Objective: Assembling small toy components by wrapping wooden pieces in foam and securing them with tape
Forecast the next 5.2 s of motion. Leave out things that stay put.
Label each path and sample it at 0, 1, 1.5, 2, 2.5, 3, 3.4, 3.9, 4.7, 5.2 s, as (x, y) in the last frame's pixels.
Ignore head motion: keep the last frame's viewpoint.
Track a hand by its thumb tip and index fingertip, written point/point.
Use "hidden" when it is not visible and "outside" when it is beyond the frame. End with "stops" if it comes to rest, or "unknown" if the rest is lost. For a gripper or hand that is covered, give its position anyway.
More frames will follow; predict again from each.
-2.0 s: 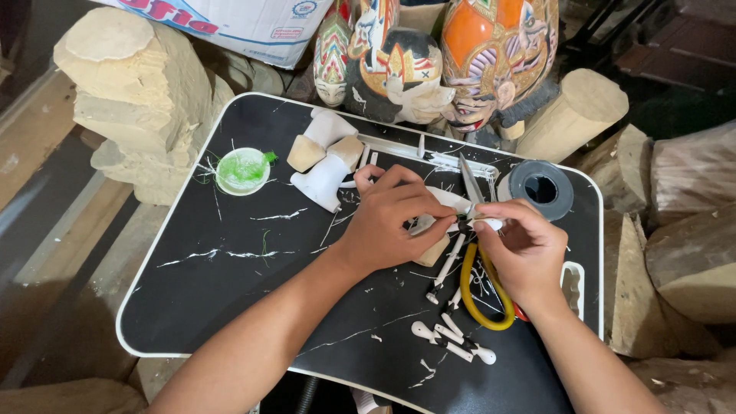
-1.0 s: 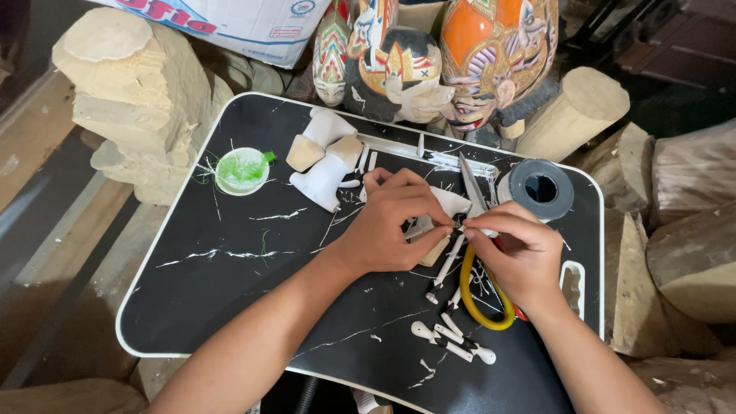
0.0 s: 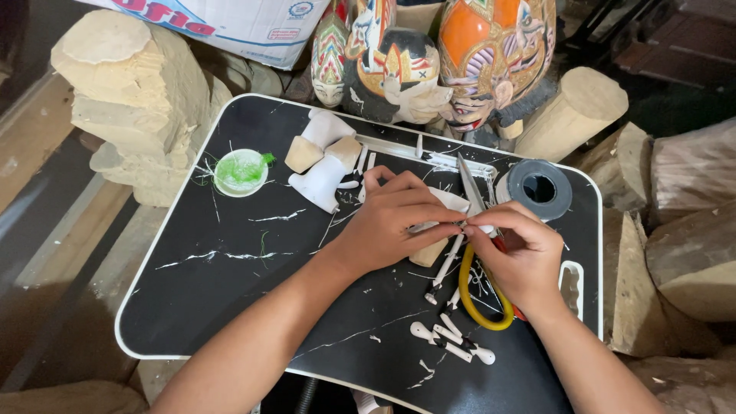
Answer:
left hand: (463, 225)/(462, 217) (455, 222)/(454, 215) (452, 215)/(453, 218) (451, 215)/(452, 218) (453, 216)/(454, 219) (453, 218)/(454, 221) (452, 218)/(455, 224) (451, 220)/(454, 223) (450, 218)/(453, 224) (448, 218)/(448, 228)
right hand: (465, 228)/(469, 223) (460, 229)/(479, 206) (463, 237)/(484, 205) (461, 235)/(472, 212) (464, 239)/(479, 218) (463, 240)/(478, 218) (462, 242)/(474, 219) stops

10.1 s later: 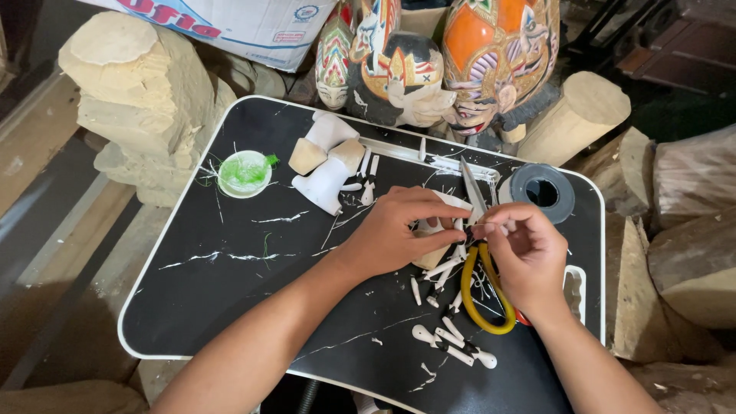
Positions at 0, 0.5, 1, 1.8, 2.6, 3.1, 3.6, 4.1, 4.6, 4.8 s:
right hand: (489, 226)/(493, 223) (492, 224)/(496, 224) (494, 222)/(497, 221) (493, 225)/(496, 220) (471, 224)/(468, 218) (477, 220)/(473, 217) (456, 235)/(462, 202) (452, 238)/(453, 211) (501, 216)/(497, 205) (549, 204)/(550, 179)

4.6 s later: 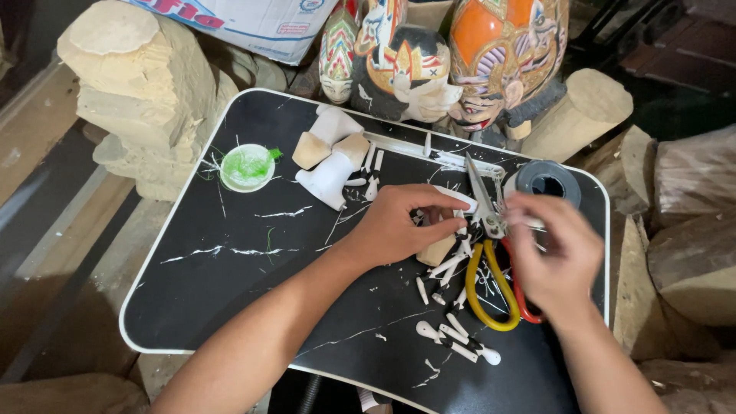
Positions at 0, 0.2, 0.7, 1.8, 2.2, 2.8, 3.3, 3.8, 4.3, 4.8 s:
right hand: (509, 213)/(505, 201) (557, 201)/(559, 175) (527, 198)/(585, 165) (535, 189)/(583, 167) (516, 204)/(563, 171) (570, 196)/(579, 177) (596, 215)/(581, 186) (560, 226)/(566, 196) (566, 222)/(567, 216) (570, 222)/(567, 222)

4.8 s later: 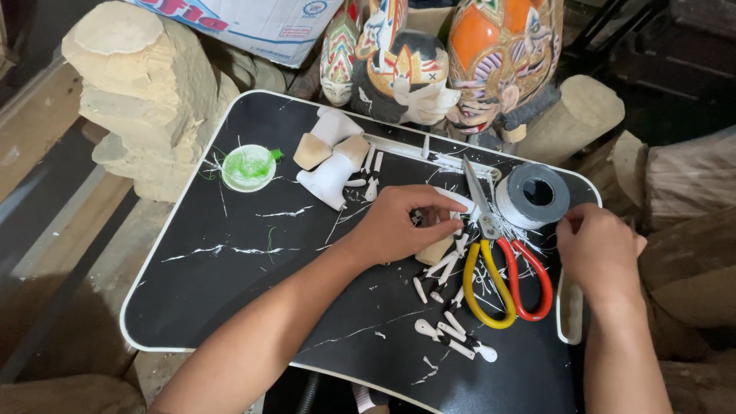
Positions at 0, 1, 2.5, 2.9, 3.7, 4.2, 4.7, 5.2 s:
right hand: (566, 224)/(562, 224) (582, 182)/(581, 174) (581, 226)/(568, 249) (656, 202)/(635, 221) (598, 220)/(584, 223) (538, 249)/(540, 252) (598, 210)/(594, 212) (583, 180)/(586, 186)

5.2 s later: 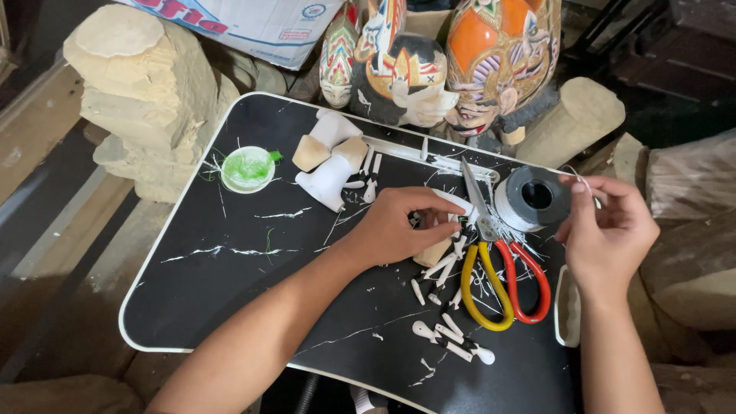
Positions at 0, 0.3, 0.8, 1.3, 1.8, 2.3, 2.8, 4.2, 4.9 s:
small white jointed puppet arm: (453, 219) (452, 220) (453, 219) (452, 219) (453, 220) (454, 219) (454, 219) (456, 222) (464, 230)
right hand: (580, 182)/(584, 188) (549, 205)/(551, 207) (550, 208)/(561, 171) (600, 210)/(602, 184) (572, 199)/(571, 194) (598, 173)/(593, 178) (528, 205)/(520, 204) (462, 242)/(469, 201) (463, 239)/(466, 218)

